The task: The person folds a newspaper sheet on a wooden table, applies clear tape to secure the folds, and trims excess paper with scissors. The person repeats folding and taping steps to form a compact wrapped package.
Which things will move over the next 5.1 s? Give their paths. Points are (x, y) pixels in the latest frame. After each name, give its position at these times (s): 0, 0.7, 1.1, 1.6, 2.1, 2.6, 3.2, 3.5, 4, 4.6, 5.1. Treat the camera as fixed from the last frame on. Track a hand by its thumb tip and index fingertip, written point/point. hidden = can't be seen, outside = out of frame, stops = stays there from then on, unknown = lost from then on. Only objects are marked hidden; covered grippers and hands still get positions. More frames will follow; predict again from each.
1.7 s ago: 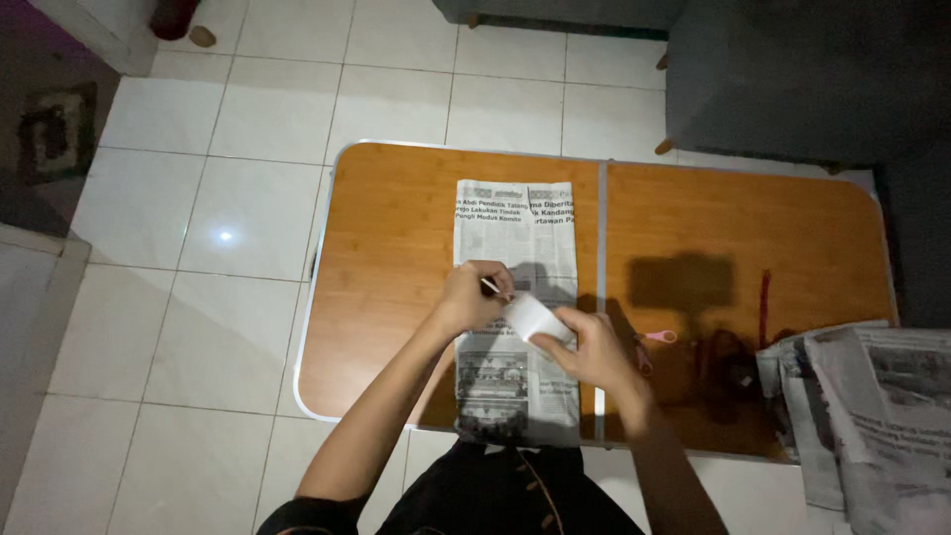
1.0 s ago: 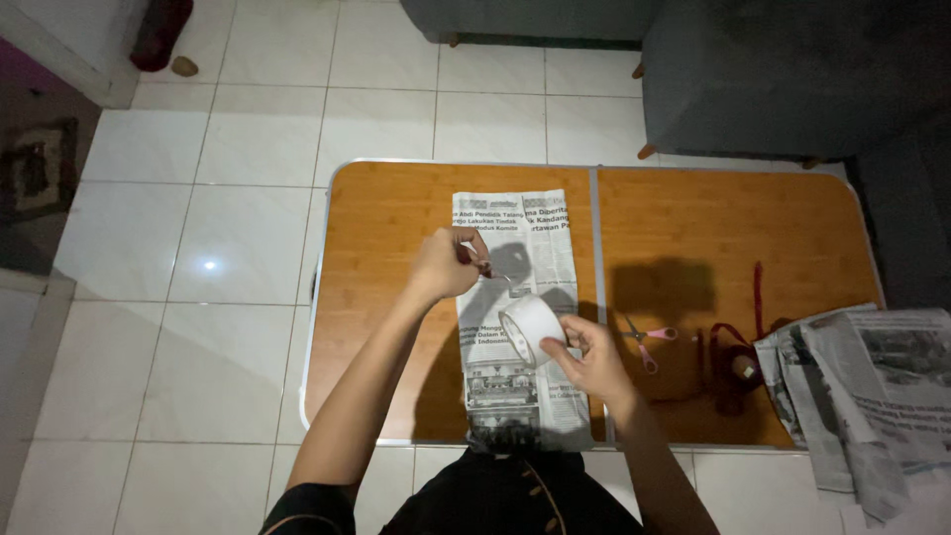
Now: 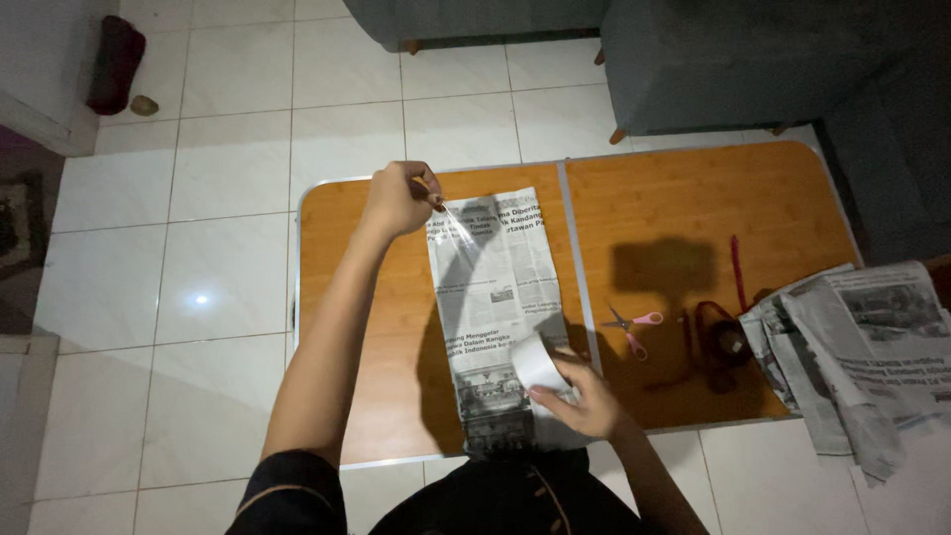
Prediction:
roll of clear tape: (536, 367) (511, 351) (533, 334) (544, 203) (595, 218) (680, 248) (716, 215) stops
pink-handled scissors: (630, 328) (630, 328) (630, 328) (630, 328) (630, 328) (628, 330) (627, 331) (629, 332) (622, 351) (649, 309) (624, 313)
left hand: (427, 194)/(432, 196) (436, 206)/(443, 206) (440, 190)/(447, 188) (445, 208)/(445, 205) (428, 211)/(428, 212) (620, 233)/(624, 228) (652, 251)/(657, 245) (660, 263)/(665, 255) (664, 265)/(659, 256) (650, 269)/(652, 262) (633, 270)/(638, 264)
right hand: (533, 395)/(528, 377) (529, 378)/(521, 373) (529, 385)/(521, 388) (524, 386)/(539, 351) (589, 355)/(599, 341) (604, 333)/(613, 330) (624, 348)/(641, 317) (630, 361)/(643, 337) (641, 359)/(643, 349) (661, 345)/(677, 298) (636, 343)/(643, 298)

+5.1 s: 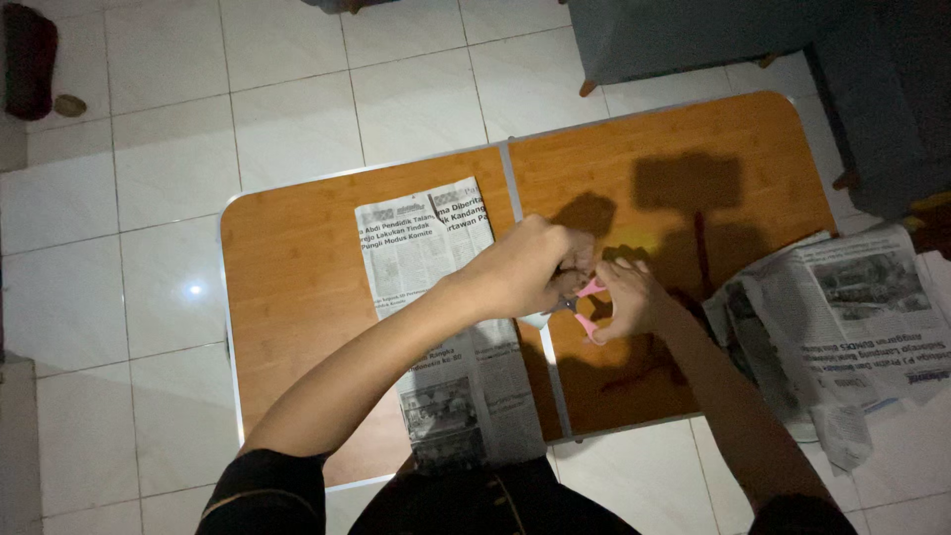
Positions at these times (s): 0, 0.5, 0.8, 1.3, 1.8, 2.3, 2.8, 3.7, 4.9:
roll of clear tape: (536, 317) (531, 329) (527, 337) (520, 352) (479, 338) (550, 371) (593, 296) (570, 302) (570, 302)
pink-handled scissors: (580, 306) (610, 301) (607, 316) (600, 324) (591, 333) stops
strip of clear tape: hidden hidden hidden hidden hidden (231, 195) (271, 281) (324, 394) (367, 371)
left hand: (559, 288)/(564, 281) (592, 268)/(598, 260) (568, 273)/(573, 267) (534, 291)/(529, 284) (479, 280)/(488, 278) outside (196, 432)/(196, 423) (275, 438)/(277, 419) (333, 392)/(333, 379)
right hand: (595, 335)/(601, 286) (616, 334)/(630, 318) (610, 334)/(626, 308) (572, 282)/(577, 276) (500, 291)/(501, 266) (571, 315)/(608, 292) (589, 285)/(608, 245) (616, 326)/(636, 335) (587, 345)/(594, 340)

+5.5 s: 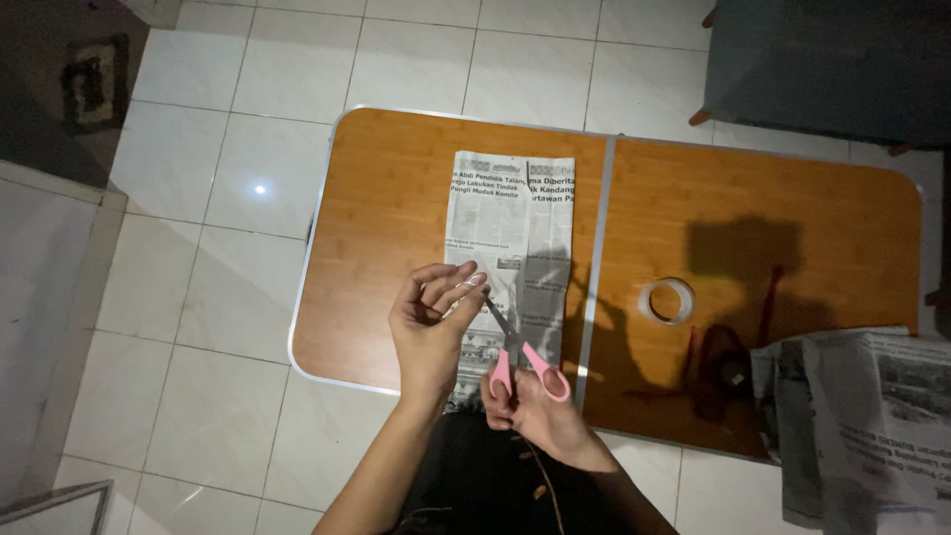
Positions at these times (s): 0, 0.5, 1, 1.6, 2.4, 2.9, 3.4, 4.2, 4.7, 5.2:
pink-handled scissors: (514, 346) (504, 336) (517, 337) (525, 366) (647, 357) hidden hidden hidden (653, 360) (653, 360)
strip of clear tape: (496, 287) (489, 282) (485, 287) (487, 306) (456, 289) (506, 347) (503, 335) (512, 360) (577, 377) (527, 379)
left hand: (476, 295)/(455, 272) (467, 290)/(443, 269) (469, 296)/(449, 275) (465, 297)/(452, 277) (422, 309)/(414, 262) (475, 349)/(483, 304) (463, 310)/(468, 309) (469, 347)/(473, 337) (495, 346)/(497, 335) (498, 373)/(505, 361)
right hand: (552, 366)/(510, 402) (528, 363)/(516, 385) (559, 364)/(514, 382) (560, 410)/(522, 401) (630, 376)/(661, 361) (603, 337)/(588, 283) (533, 351)/(546, 356) (563, 382)/(556, 347) (663, 417)/(658, 411) (621, 395)/(638, 326)

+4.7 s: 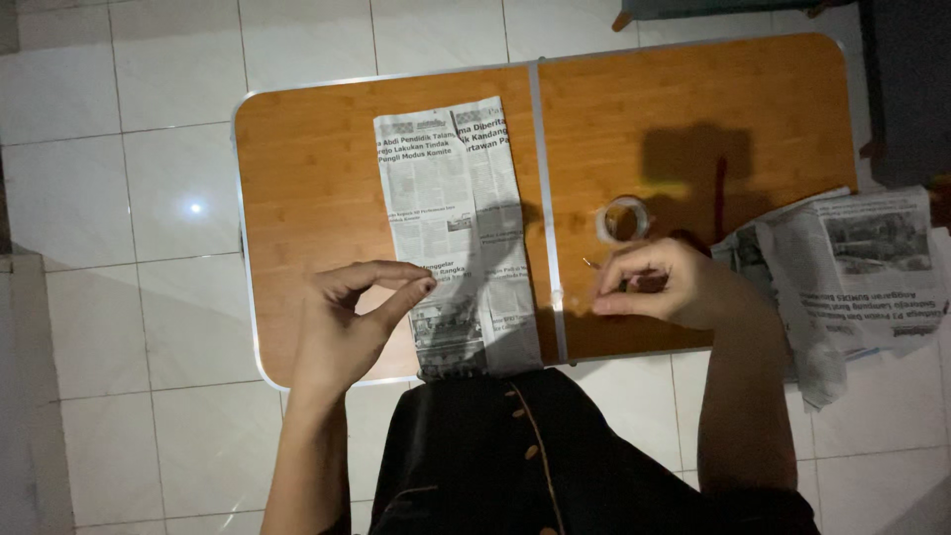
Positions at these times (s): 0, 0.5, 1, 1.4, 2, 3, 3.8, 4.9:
strip of clear tape: (513, 296) (464, 312) (449, 271) (446, 198) (466, 156) (469, 146) (468, 146) (480, 153)
left hand: (422, 286)/(421, 275) (434, 313)/(438, 299) (413, 259)/(410, 262) (419, 181)/(410, 179) (452, 143)/(440, 136) (455, 135)/(446, 123) (476, 165)/(459, 132) (490, 196)/(460, 126)
right hand: (604, 311)/(601, 307) (568, 305)/(570, 234) (493, 293)/(488, 287) (483, 225)/(485, 227) (482, 196)/(487, 200) (486, 178)/(490, 181) (484, 178)/(501, 192) (528, 231)/(545, 238)

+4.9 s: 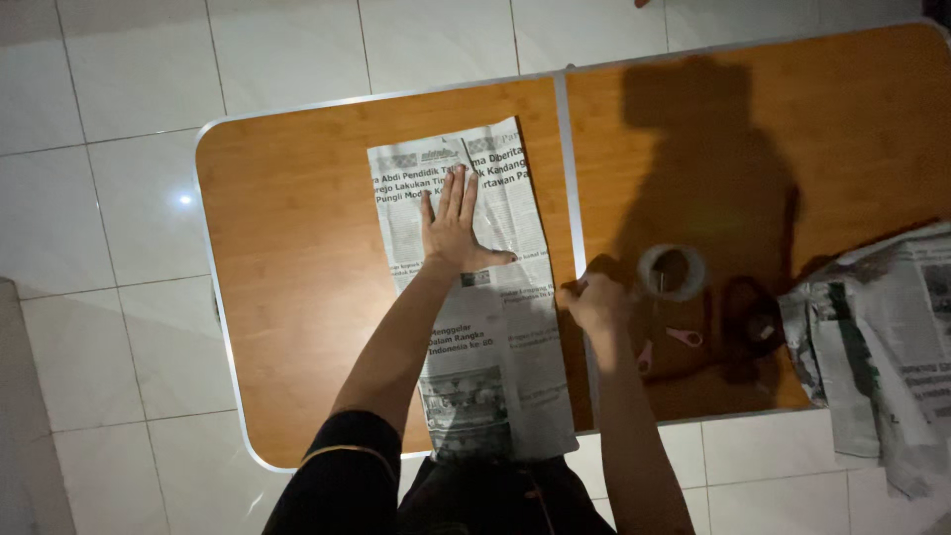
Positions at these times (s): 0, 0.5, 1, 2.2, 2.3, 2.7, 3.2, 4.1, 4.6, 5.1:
roll of clear tape: (672, 272) (672, 272) (672, 272) (616, 313) (616, 309) (601, 301) (596, 300) (605, 321) (599, 332) (666, 296)
pink-handled scissors: (663, 337) (648, 331) (653, 334) (620, 370) (620, 374) (625, 389) (658, 346) stops
left hand: (511, 263)/(472, 174) (519, 245)/(477, 190) (626, 321)/(614, 308) (594, 331)/(597, 326) (589, 328)/(595, 321) (581, 312)/(580, 299) (578, 302)/(583, 293) (577, 323)/(565, 310) (575, 358)/(576, 342) (559, 422)/(569, 417)
right hand: (557, 294)/(576, 301) (639, 341)/(668, 325) (644, 345)/(659, 332) (612, 408)/(622, 398) (607, 408)/(624, 403) (605, 422)/(637, 420) (658, 368)/(670, 365) (577, 334)/(653, 284) (575, 331)/(603, 285) (639, 299)/(688, 244)

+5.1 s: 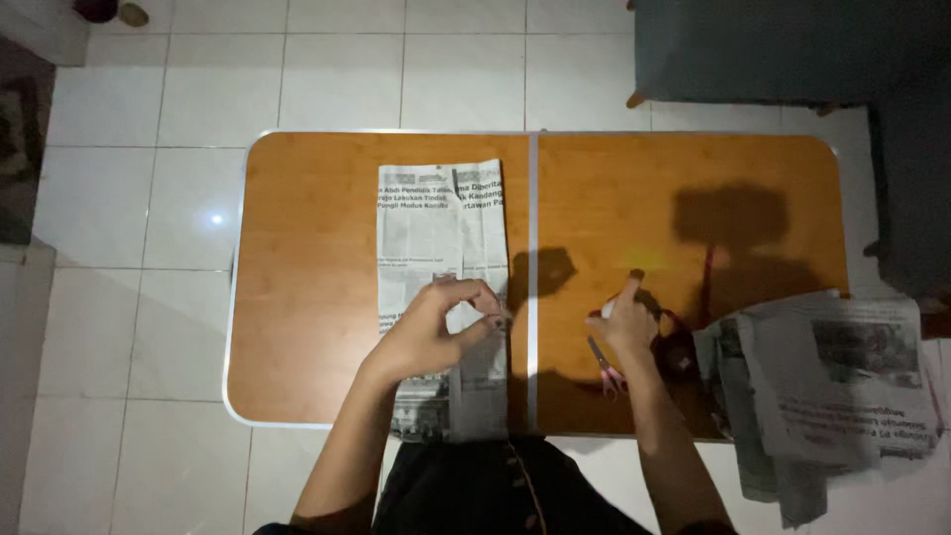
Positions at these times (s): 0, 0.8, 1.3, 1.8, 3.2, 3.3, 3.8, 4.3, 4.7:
strip of clear tape: (507, 321) (447, 358) (451, 342) (425, 346) (396, 328) (394, 336) (452, 370) (459, 345) (449, 276)
left hand: (490, 321)/(498, 316) (446, 366)/(442, 352) (394, 373)/(401, 364) (349, 386)/(367, 359) (300, 359)/(286, 341) (280, 350)/(267, 324) (395, 395)/(408, 333) (425, 351)/(440, 349) (407, 277)/(418, 271)
right hand: (591, 313)/(636, 270) (498, 335)/(485, 320) (508, 334)/(504, 315) (501, 332)/(487, 317) (494, 324)/(496, 317) (484, 332)/(486, 322) (501, 347)/(500, 337) (493, 336)/(491, 328) (476, 270)/(478, 262)

